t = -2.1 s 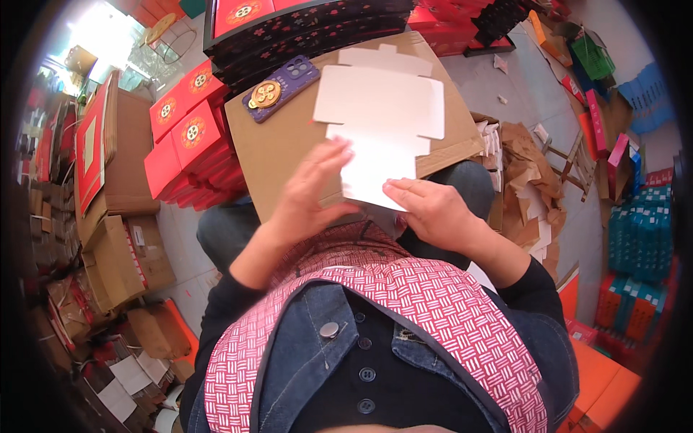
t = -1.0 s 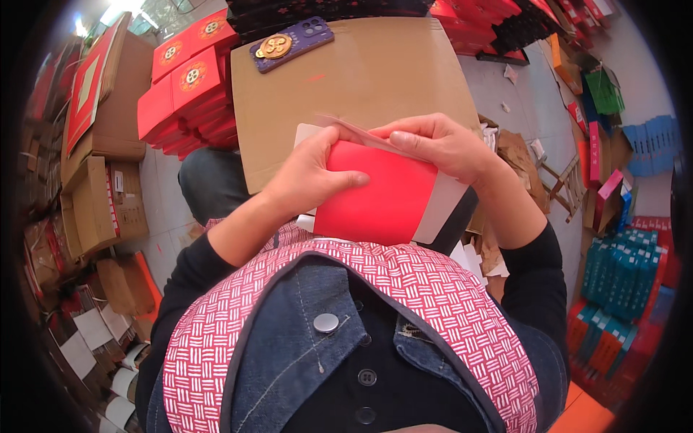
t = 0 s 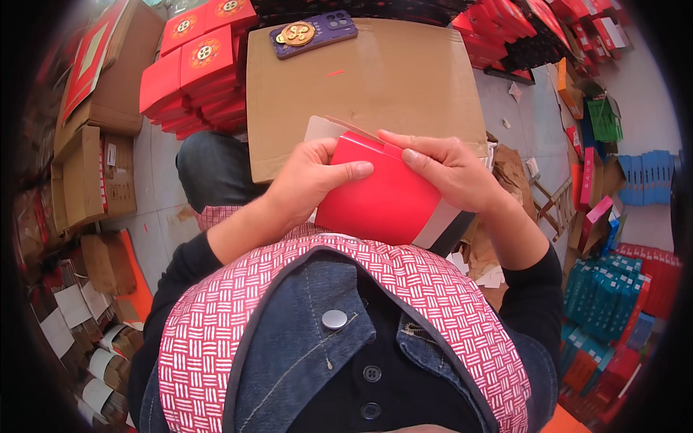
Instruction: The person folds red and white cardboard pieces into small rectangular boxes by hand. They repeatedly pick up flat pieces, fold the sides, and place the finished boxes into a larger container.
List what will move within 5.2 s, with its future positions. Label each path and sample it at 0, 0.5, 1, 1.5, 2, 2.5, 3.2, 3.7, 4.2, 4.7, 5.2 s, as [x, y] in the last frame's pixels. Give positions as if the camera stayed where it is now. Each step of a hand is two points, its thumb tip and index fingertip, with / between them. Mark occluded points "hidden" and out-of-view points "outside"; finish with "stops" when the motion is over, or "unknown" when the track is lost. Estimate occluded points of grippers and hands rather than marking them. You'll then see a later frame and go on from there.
red and white folding cardboard box: [379, 189] [369, 184] [359, 178] [356, 176] [372, 97] [345, 152] [351, 164] [350, 159] stops
left hand: [369, 164]/[369, 152] [360, 150]/[365, 148] [358, 148]/[364, 145] [352, 141]/[358, 139] [310, 76]/[273, 44] [316, 102]/[329, 91] [334, 117]/[347, 115] [334, 126]/[325, 91] [330, 123]/[328, 94] [329, 113]/[335, 104] [351, 116]/[350, 104]
right hand: [405, 154]/[382, 138] [409, 165]/[383, 137] [399, 176]/[372, 145] [402, 166]/[380, 145] [412, 117]/[431, 74] [392, 119]/[384, 111] [365, 106]/[363, 108] [361, 112]/[347, 98] [363, 110]/[349, 98] [356, 109]/[347, 103] [389, 106]/[379, 101]

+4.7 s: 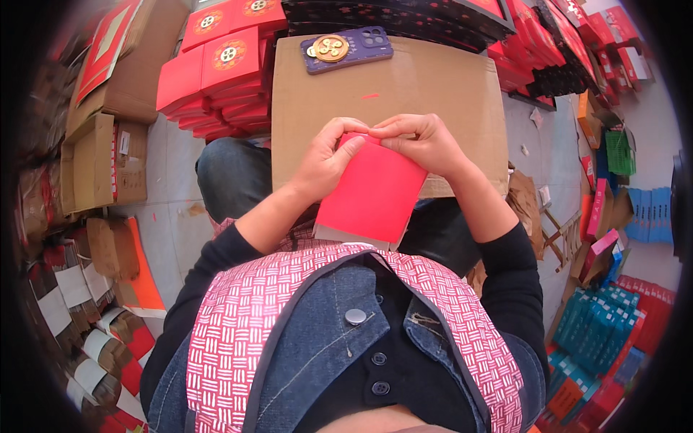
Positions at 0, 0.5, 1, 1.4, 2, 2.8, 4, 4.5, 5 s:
red and white folding cardboard box: [369, 191] [370, 186] [370, 187] [364, 188] [361, 184] [348, 103] [394, 141] [369, 118] [351, 159]
left hand: [357, 141]/[363, 131] [379, 146]/[379, 134] [389, 146]/[383, 138] [391, 145]/[387, 141] [348, 139]/[344, 120] [314, 78]/[318, 79] [352, 140]/[372, 135] [334, 169]/[342, 128] [314, 162]/[304, 112]
right hand: [385, 140]/[376, 132] [418, 139]/[408, 131] [410, 133]/[403, 129] [403, 135]/[400, 136] [403, 159]/[404, 135] [525, 209]/[527, 201] [527, 195]/[534, 176] [399, 170]/[440, 126] [395, 177]/[406, 141]

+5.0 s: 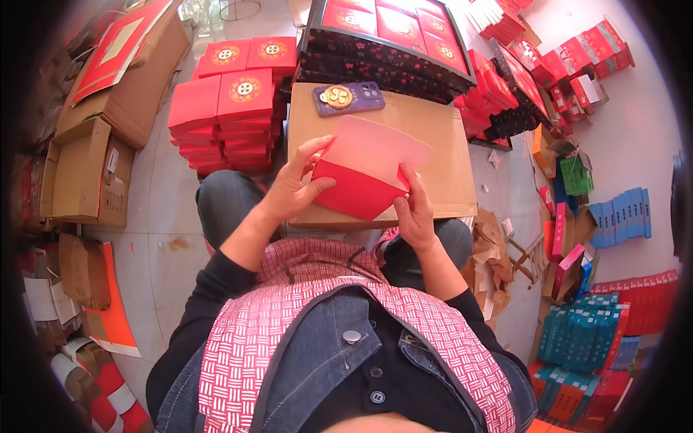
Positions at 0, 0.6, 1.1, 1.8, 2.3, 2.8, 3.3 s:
red and white folding cardboard box: [363, 179] [357, 235] [365, 240] [365, 240] [364, 242] stops
left hand: [335, 179]/[332, 138] [334, 195]/[349, 194] [344, 197]/[354, 198] [364, 219]/[352, 190] [359, 222]/[349, 208] [362, 222]/[346, 206] [354, 217]/[339, 205]
right hand: [394, 196]/[403, 166] [402, 220]/[397, 204] [387, 204]/[379, 198] [382, 207]/[369, 191] [383, 208]/[369, 195] [375, 204]/[363, 197] [399, 194]/[394, 194]

